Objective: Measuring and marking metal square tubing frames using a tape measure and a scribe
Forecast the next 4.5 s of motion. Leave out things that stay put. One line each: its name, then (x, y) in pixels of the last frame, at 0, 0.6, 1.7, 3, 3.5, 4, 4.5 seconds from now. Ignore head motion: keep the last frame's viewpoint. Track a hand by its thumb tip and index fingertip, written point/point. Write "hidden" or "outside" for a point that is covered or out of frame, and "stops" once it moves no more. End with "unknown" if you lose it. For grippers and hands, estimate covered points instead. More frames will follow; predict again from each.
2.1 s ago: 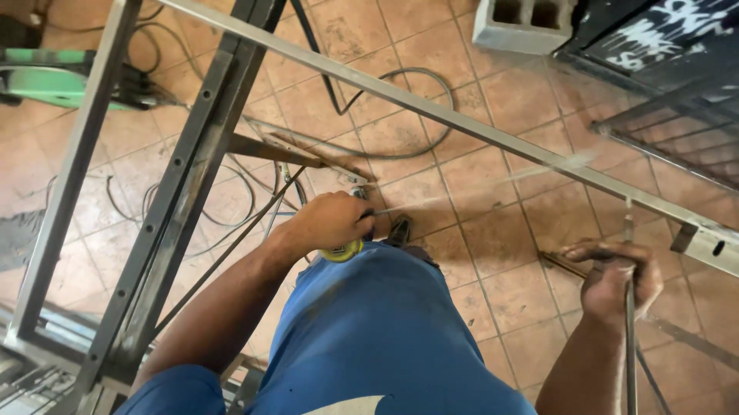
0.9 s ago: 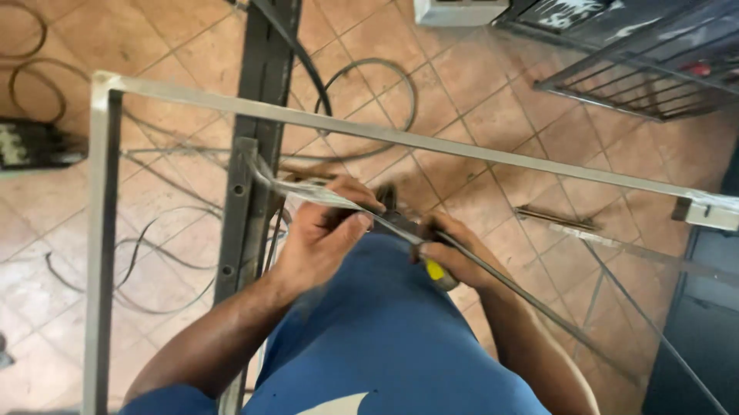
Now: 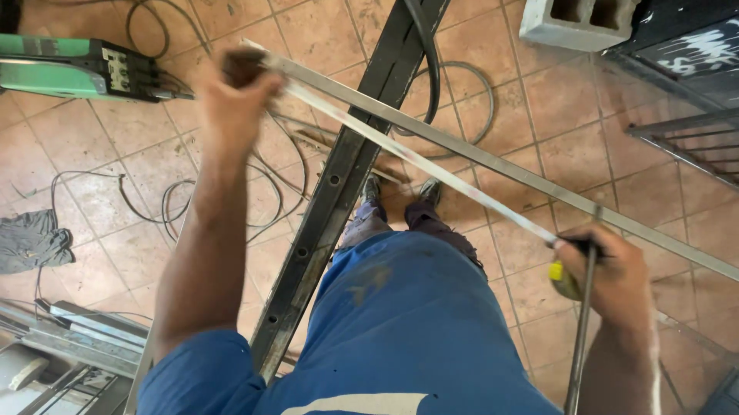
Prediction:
yellow tape measure: (568, 277) (573, 236) (598, 258) (587, 245) (652, 324) outside outside
long pointed metal scribe: (584, 311) (565, 232) (597, 269) (568, 251) (627, 354) outside outside
left hand: (284, 75)/(263, 56) (222, 41)/(226, 49) (258, 75)/(263, 84) (258, 52)/(259, 58) (407, 35)/(391, 40) outside outside
right hand: (556, 248)/(557, 246) (573, 205)/(586, 209) (595, 232)/(596, 223) (582, 214)/(586, 212) (633, 281)/(628, 280) outside outside

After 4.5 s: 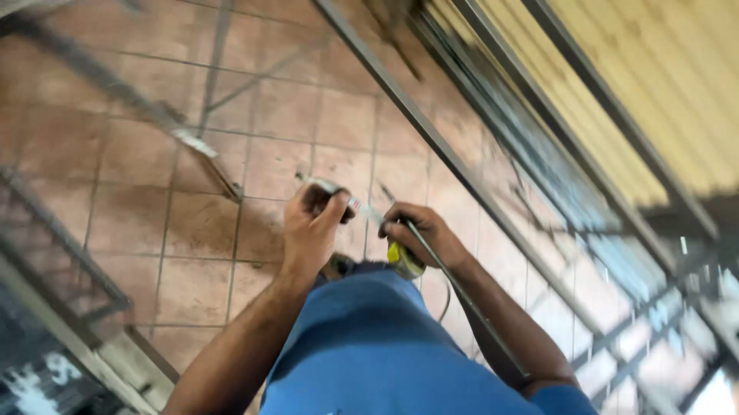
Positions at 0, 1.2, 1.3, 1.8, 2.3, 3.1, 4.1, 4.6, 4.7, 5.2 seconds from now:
yellow tape measure: (404, 256) (264, 242) (237, 282) (34, 214) outside outside (190, 374) (1, 270) outside outside
long pointed metal scribe: (454, 282) (301, 144) (226, 91) outside outside outside outside outside outside outside
left hand: (348, 192)/(341, 201) (249, 214)/(245, 201) (220, 249)/(227, 244) outside/(15, 199) outside outside (147, 386)/(157, 383) outside outside outside
right hand: (385, 229)/(383, 229) (195, 136)/(203, 147) (123, 104)/(131, 111) outside outside outside outside outside outside outside

